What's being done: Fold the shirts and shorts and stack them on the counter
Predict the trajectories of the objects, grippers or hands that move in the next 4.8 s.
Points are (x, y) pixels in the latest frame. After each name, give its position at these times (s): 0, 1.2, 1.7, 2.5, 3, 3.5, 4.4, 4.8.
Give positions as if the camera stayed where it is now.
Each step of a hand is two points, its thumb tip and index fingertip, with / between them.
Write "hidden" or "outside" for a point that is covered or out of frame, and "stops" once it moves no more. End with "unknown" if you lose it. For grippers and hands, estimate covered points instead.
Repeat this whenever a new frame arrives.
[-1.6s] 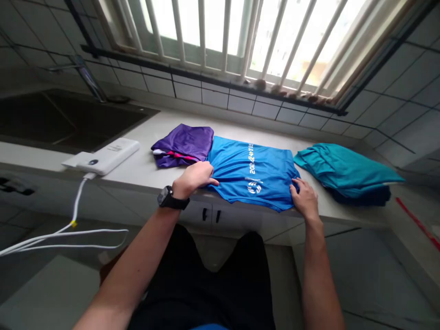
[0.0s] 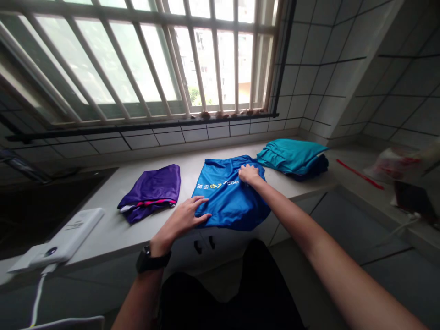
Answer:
blue printed T-shirt: (228, 194) (227, 195) (218, 198) (211, 195) (214, 198) (211, 185) (219, 195) (223, 200)
left hand: (209, 212)/(209, 201) (183, 232)/(198, 228) (177, 182)/(170, 185) (209, 186)/(198, 183) (179, 194)/(173, 188) (178, 163)/(172, 168) (212, 209)/(204, 200) (206, 233)/(213, 211)
right hand: (239, 170)/(241, 168) (250, 219)/(236, 216) (263, 176)/(256, 177) (210, 201)/(207, 171) (253, 211)/(253, 208) (248, 166)/(251, 165) (240, 187)/(229, 179) (240, 200)/(219, 192)

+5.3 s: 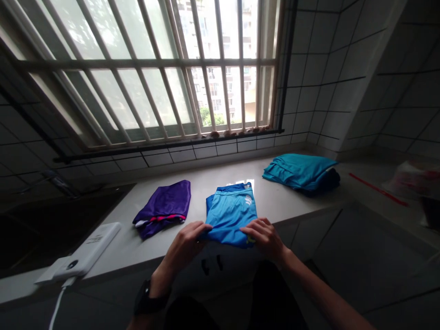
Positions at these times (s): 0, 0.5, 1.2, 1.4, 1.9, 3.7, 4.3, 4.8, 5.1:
blue printed T-shirt: (231, 214) (230, 205) (227, 205) (228, 202) (228, 203) (167, 196) (163, 202) stops
teal T-shirt: (300, 170) (300, 170) (300, 170) (300, 170) (300, 170) (300, 170) (291, 168) (290, 169) (272, 159)
left hand: (203, 234)/(211, 231) (215, 204)/(207, 202) (215, 203)/(212, 197) (212, 199)/(213, 195) (220, 208)/(213, 201) (172, 206)/(171, 202) (167, 205)/(169, 204) stops
right hand: (250, 230)/(238, 231) (252, 198)/(253, 188) (241, 196)/(240, 195) (246, 189)/(245, 190) (240, 199)/(241, 196) (168, 215)/(168, 205) (298, 174)/(305, 167) (301, 161)/(302, 164) (269, 118)/(272, 121)

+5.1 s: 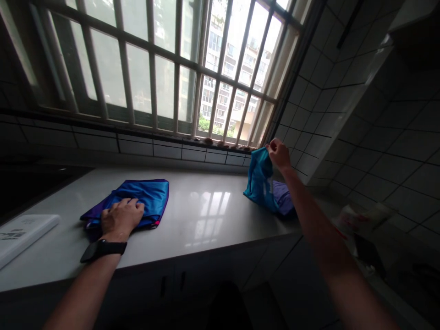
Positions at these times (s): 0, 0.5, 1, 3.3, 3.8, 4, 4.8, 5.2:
teal T-shirt: (261, 181) (201, 214) (197, 207) (196, 215) (208, 214) (207, 216) (198, 224) (195, 225)
right hand: (268, 145)/(270, 149) (222, 198)/(221, 189) (210, 202)/(206, 195) (207, 202)/(206, 196) (221, 190)/(219, 195) (216, 192)/(212, 202) (204, 205)/(211, 216) (213, 194)/(210, 198)

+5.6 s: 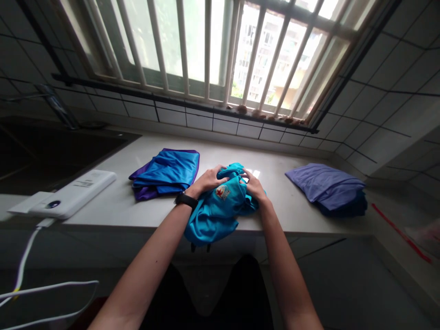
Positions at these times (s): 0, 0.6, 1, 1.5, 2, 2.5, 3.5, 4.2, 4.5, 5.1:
teal T-shirt: (220, 204) (221, 207) (221, 206) (221, 205) (233, 236) (227, 205) (218, 212) (221, 214) (226, 217) (222, 216)
left hand: (229, 179)/(228, 171) (231, 183)/(230, 183) (231, 182)/(230, 181) (226, 181)/(225, 179) (221, 195)/(214, 198) (206, 108)/(195, 120) (202, 161)/(199, 152) (214, 181)/(211, 179) (217, 187)/(223, 180) (206, 179)/(211, 175)
right hand: (236, 181)/(239, 168) (239, 176)/(238, 181) (234, 183)/(235, 181) (238, 181)/(234, 179) (259, 185)/(264, 191) (288, 157)/(288, 154) (252, 192)/(252, 188) (257, 192)/(257, 189) (268, 183)/(267, 178) (254, 185)/(247, 179)

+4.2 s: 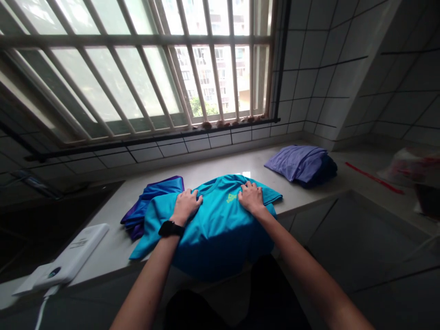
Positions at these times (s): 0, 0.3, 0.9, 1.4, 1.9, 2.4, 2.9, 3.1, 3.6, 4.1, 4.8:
left hand: (201, 196)/(199, 195) (205, 200)/(208, 192) (192, 197)/(196, 192) (189, 195)/(190, 189) (189, 195)/(194, 191) (200, 197)/(200, 194) stops
right hand: (241, 191)/(242, 189) (248, 179)/(247, 175) (237, 186)/(229, 183) (237, 183)/(233, 172) (232, 189)/(226, 185) (239, 190)/(230, 183) (271, 169)/(265, 165) (250, 188)/(246, 182) (288, 174)/(285, 167) (280, 178)/(280, 174) (267, 166)/(267, 160)

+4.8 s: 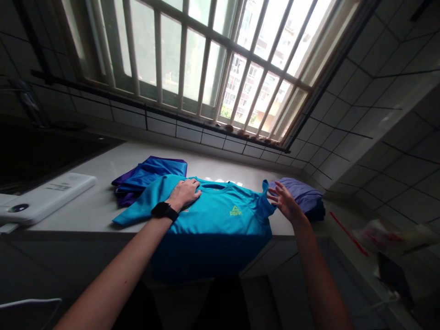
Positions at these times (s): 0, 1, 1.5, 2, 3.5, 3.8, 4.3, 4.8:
left hand: (199, 190)/(199, 189) (200, 190)/(198, 189) (199, 190)/(198, 188) (199, 194)/(202, 188) (134, 155)/(125, 156) (137, 198)/(128, 186) (136, 181)/(128, 175) (178, 208)/(173, 201)
right hand: (274, 189)/(273, 183) (251, 207)/(248, 200) (247, 197)/(247, 189) (238, 201)/(239, 193) stops

